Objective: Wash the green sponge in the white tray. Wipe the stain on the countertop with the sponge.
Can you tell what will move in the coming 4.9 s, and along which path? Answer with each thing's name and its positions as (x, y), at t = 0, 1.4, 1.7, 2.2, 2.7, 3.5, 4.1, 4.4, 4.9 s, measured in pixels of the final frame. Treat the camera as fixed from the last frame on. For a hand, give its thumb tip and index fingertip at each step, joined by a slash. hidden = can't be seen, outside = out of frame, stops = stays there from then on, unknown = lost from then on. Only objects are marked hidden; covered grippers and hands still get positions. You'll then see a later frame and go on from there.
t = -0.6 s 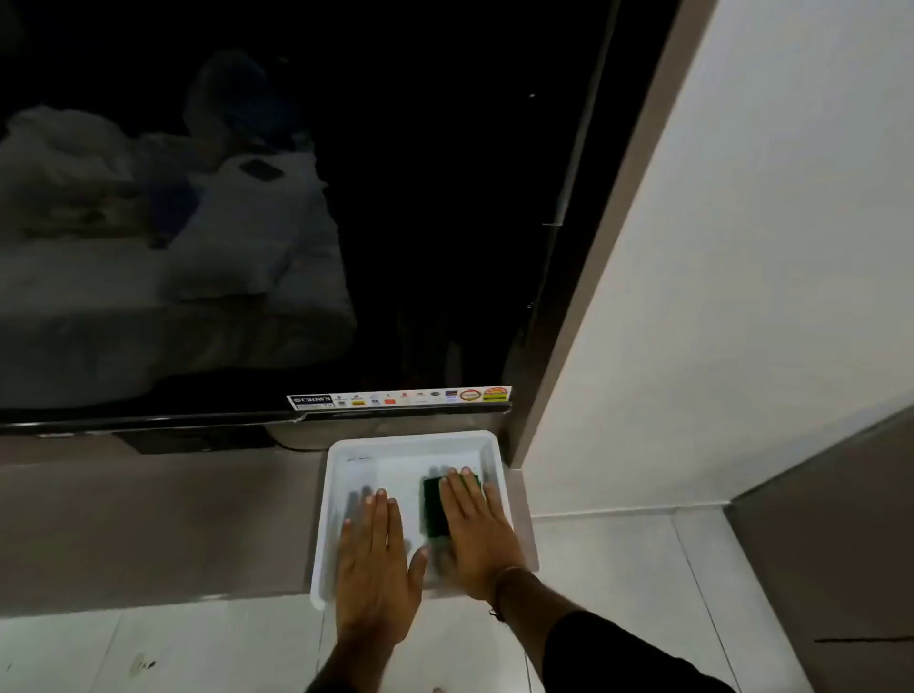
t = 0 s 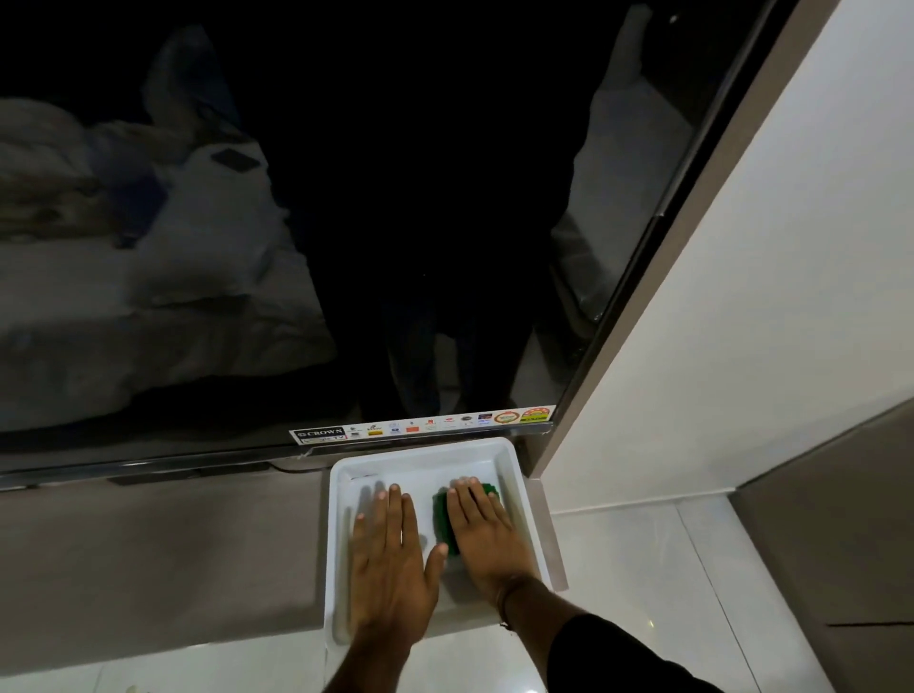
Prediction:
green sponge: (464, 519) outside outside outside outside outside outside outside outside
left hand: (440, 544)/(399, 487) outside outside outside outside outside outside outside outside
right hand: (455, 534)/(453, 481) outside outside outside outside outside outside outside outside

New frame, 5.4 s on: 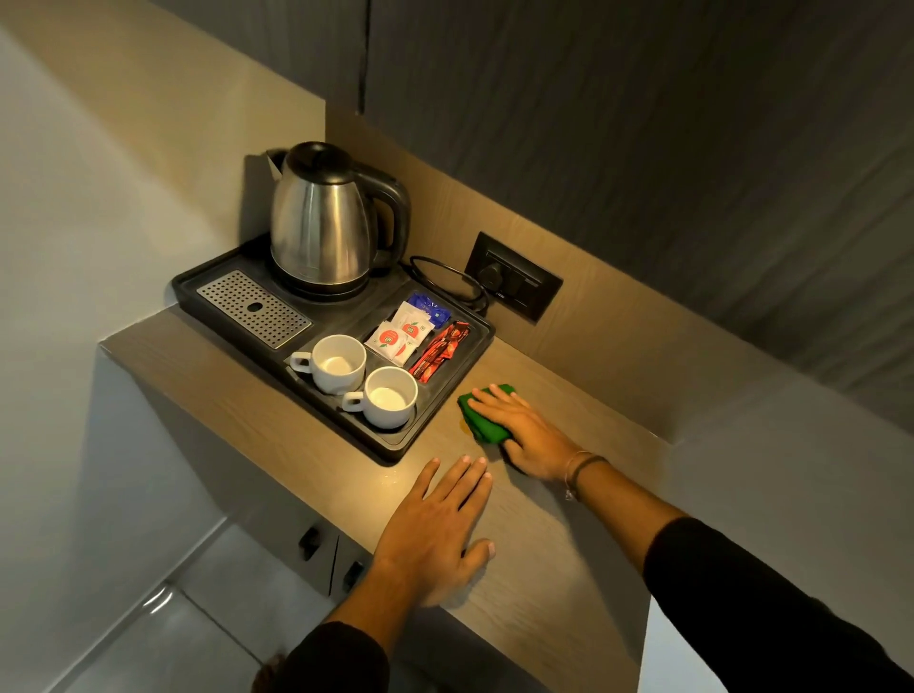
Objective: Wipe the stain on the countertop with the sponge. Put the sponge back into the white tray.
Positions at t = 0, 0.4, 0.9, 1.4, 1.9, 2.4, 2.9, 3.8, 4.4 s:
green sponge: (488, 413) (514, 425) (551, 436) (579, 464) (591, 511) (587, 561) (596, 570) outside hidden
left hand: (496, 536)/(489, 470) (496, 537)/(489, 470) (496, 537)/(489, 470) (495, 536)/(489, 471) (492, 538)/(487, 471) (491, 550)/(487, 482) (491, 543)/(484, 475) outside unknown
right hand: (514, 439)/(475, 396) (549, 449)/(496, 410) (582, 457)/(530, 412) (613, 507)/(571, 443) (598, 547)/(581, 478) (578, 613)/(585, 533) (588, 604)/(592, 532) outside unknown

